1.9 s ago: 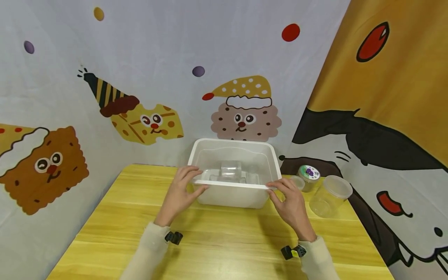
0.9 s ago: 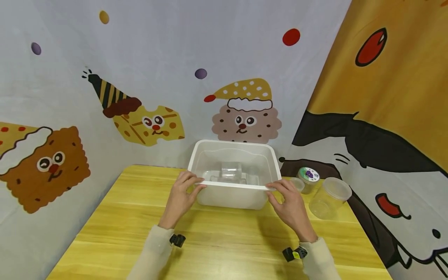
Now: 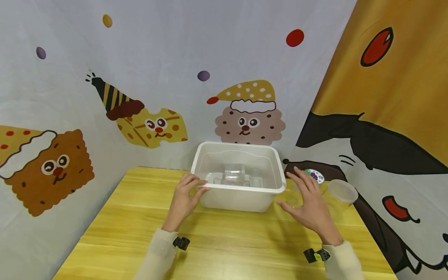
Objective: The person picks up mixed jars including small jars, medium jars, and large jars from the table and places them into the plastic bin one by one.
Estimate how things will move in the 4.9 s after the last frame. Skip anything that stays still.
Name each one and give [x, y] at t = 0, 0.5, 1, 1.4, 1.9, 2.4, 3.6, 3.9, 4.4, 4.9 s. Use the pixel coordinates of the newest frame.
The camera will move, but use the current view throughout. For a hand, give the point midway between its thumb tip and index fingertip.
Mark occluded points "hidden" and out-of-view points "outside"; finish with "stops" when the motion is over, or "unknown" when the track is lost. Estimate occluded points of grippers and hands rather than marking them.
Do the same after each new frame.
large clear plastic jar: [338, 198] [338, 198] [338, 198] [338, 198] [338, 198] [334, 200] [336, 197] [335, 195] [332, 184] [324, 175]
right hand: [286, 189] [310, 183] [329, 178] [341, 179] [350, 184] [350, 194] [353, 191] [352, 186] [345, 178] [335, 169]

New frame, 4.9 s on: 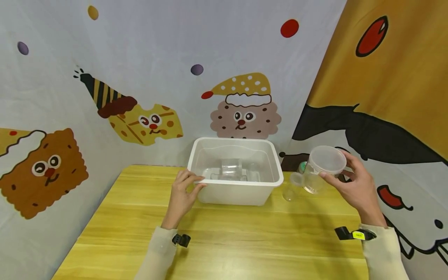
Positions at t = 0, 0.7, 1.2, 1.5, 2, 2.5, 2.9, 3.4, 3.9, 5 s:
large clear plastic jar: [322, 169] [304, 159] [296, 156] [289, 154] [276, 147] [265, 145] [255, 146] [237, 158] stops
right hand: [331, 162] [311, 151] [300, 148] [290, 147] [274, 145] [261, 142] [253, 145] [254, 145] [263, 146] [287, 157]

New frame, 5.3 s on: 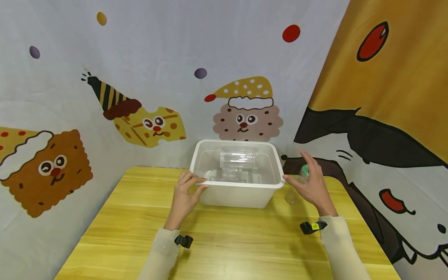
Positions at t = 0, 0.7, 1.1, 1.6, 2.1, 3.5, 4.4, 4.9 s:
small clear plastic jar: [293, 192] [293, 192] [293, 192] [295, 190] [296, 190] [301, 174] [293, 157] [281, 152]
right hand: [295, 164] [303, 170] [304, 175] [303, 180] [303, 182] [307, 168] [297, 153] [284, 150]

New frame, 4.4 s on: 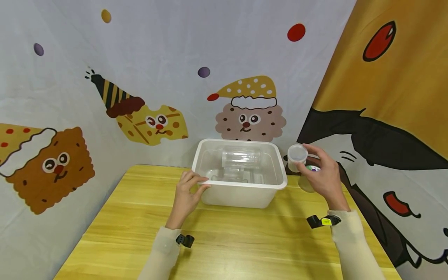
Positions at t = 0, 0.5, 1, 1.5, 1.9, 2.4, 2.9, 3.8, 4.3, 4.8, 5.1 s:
small clear plastic jar: [296, 158] [285, 153] [276, 153] [267, 158] [257, 176] stops
right hand: [301, 154] [287, 150] [278, 151] [267, 157] [269, 156] [279, 149] [292, 149] [309, 153] [314, 159] [316, 166] [319, 171]

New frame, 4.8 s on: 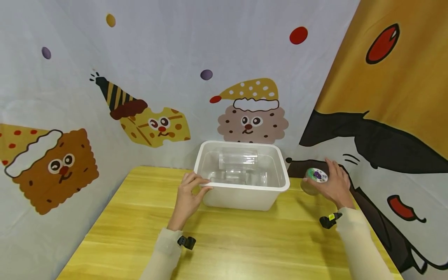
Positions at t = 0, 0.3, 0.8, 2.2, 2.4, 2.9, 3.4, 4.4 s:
medium jar with purple flower lid: [314, 180] [314, 180] [315, 183] [314, 183] [313, 183] [311, 183] [310, 183] [306, 167]
right hand: [319, 169] [322, 173] [325, 177] [322, 181] [321, 181] [319, 181] [318, 180] [314, 166]

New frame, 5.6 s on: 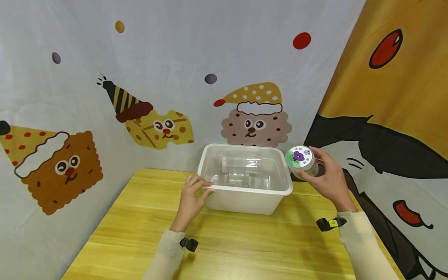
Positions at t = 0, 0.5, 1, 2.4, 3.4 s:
medium jar with purple flower lid: [302, 162] [296, 159] [288, 158] [256, 183] [256, 183]
right hand: [305, 161] [298, 159] [287, 158] [279, 157] unknown

